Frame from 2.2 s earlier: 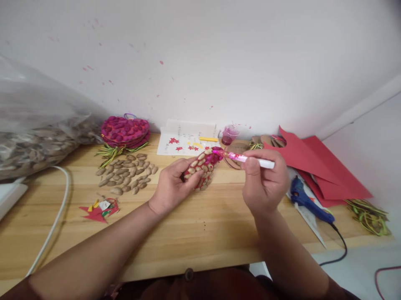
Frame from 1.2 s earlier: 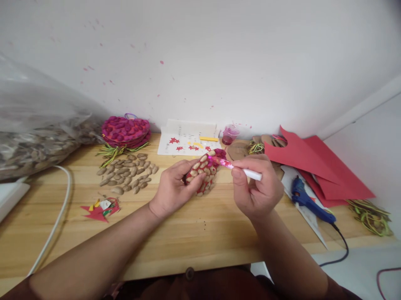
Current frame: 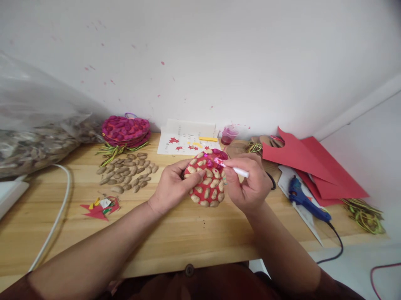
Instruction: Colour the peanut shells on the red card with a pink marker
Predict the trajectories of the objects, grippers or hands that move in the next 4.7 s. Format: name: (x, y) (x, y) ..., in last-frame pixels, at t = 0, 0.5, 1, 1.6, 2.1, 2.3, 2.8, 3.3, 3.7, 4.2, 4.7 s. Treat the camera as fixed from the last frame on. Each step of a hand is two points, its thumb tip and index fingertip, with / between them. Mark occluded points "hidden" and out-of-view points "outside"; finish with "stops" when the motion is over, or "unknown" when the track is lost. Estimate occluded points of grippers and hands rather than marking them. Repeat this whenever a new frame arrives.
pink marker with white barrel: (228, 167) (230, 163) (233, 162) (229, 163) (238, 159) (235, 158) (237, 157) (237, 158) (239, 156) stops
right hand: (227, 167)/(226, 165) (230, 165)/(228, 161) (232, 164)/(230, 160) (228, 165)/(227, 162) (238, 160)/(236, 158) (237, 160)/(235, 157) (239, 158)/(237, 156) (239, 158)/(237, 156) (241, 157)/(239, 154) (243, 156)/(241, 153) (245, 160)/(242, 155)

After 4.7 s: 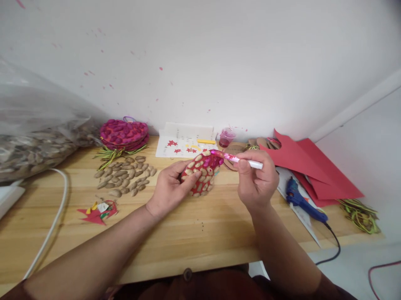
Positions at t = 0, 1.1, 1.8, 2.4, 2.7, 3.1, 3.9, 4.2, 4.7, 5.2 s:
pink marker with white barrel: (238, 160) (236, 163) (234, 167) (235, 165) (238, 163) (236, 162) (240, 157) (239, 159) (232, 164) (237, 163)
left hand: (203, 174)/(202, 164) (198, 172)/(203, 165) (197, 173)/(201, 171) (197, 173)/(202, 171) (197, 173)/(201, 174) (197, 172)/(201, 173) (196, 172)/(201, 171) (196, 172)/(200, 171) (196, 173)/(200, 174) (197, 173)/(199, 175)
right hand: (241, 162)/(239, 157) (237, 165)/(236, 161) (235, 170)/(234, 164) (240, 166)/(237, 162) (242, 164)/(239, 160) (241, 163)/(239, 160) (245, 157)/(242, 156) (243, 161)/(241, 157) (236, 166)/(234, 162) (237, 165)/(235, 161)

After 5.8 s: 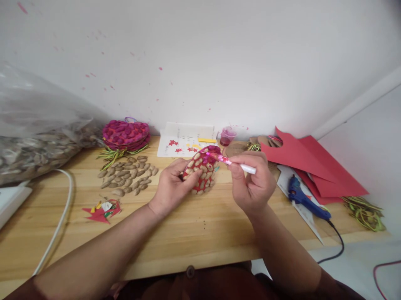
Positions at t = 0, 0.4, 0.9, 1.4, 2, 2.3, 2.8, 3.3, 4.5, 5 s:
pink marker with white barrel: (232, 163) (234, 161) (229, 162) (234, 159) (233, 160) (235, 160) (239, 157) (239, 157) (233, 160) (232, 161)
left hand: (200, 171)/(197, 178) (201, 172)/(199, 178) (204, 173)/(201, 177) (204, 172)/(201, 175) (203, 173)/(201, 178) (203, 173)/(200, 178) (203, 173)/(201, 177) (204, 173)/(202, 175) stops
right hand: (232, 166)/(230, 161) (234, 164)/(232, 160) (231, 165)/(229, 160) (236, 160)/(234, 157) (236, 162)/(234, 158) (238, 161)/(236, 158) (242, 159)/(240, 155) (243, 159)/(241, 155) (235, 162)/(234, 158) (234, 163)/(232, 159)

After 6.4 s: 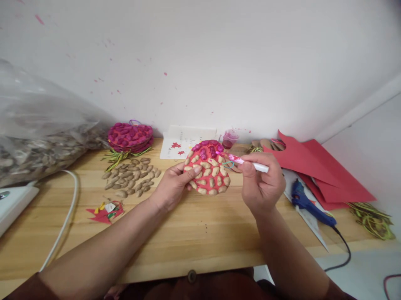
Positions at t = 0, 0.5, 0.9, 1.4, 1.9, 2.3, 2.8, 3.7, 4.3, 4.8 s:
red card with peanut shells: (207, 167) (202, 163) stops
pink marker with white barrel: (243, 162) (240, 161) (235, 164) (234, 164) (230, 166) (229, 166) (230, 164) (241, 159) (238, 159) (238, 161)
left hand: (205, 169)/(199, 172) (203, 166)/(197, 169) (201, 169)/(197, 173) (197, 169)/(190, 177) (197, 169)/(189, 178) (197, 169)/(190, 179) (199, 167)/(194, 171) stops
right hand: (244, 164)/(244, 159) (243, 162)/(241, 159) (233, 164)/(233, 162) (233, 165)/(233, 163) (230, 166)/(229, 165) (230, 166)/(229, 165) (232, 166)/(231, 164) (243, 161)/(240, 157) stops

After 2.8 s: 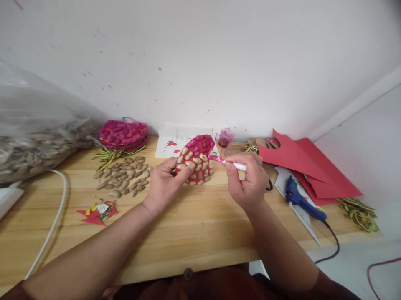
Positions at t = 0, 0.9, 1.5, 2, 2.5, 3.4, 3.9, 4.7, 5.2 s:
pink marker with white barrel: (227, 163) (237, 157) (235, 157) (235, 159) (238, 156) (234, 158) (246, 134) (233, 131) (234, 129)
left hand: (195, 166)/(190, 170) (198, 164)/(191, 169) (197, 164)/(191, 170) (195, 163)/(190, 170) (195, 164)/(190, 169) (193, 167)/(185, 178) (193, 159)/(190, 162) stops
right hand: (229, 164)/(227, 162) (239, 159)/(236, 155) (238, 157)/(235, 155) (237, 159)/(235, 158) (242, 156)/(240, 154) (236, 162)/(233, 159) (250, 133)/(249, 133) (229, 127)/(232, 132) (231, 126)/(234, 131)

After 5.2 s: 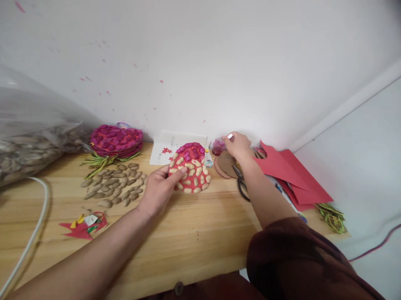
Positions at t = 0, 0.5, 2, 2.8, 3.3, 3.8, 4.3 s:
red card with peanut shells: (190, 168) (190, 167) (194, 167) (196, 172) (198, 175) (199, 177) (195, 176)
pink marker with white barrel: (227, 139) (240, 153) (237, 162) (242, 160) (240, 160) (239, 160) (237, 161)
right hand: (224, 136)/(226, 141) (251, 145)/(244, 151) (240, 163)/(238, 159) (250, 159)/(244, 159) (251, 157)/(243, 159) (253, 156)/(243, 158) (250, 157)/(240, 160)

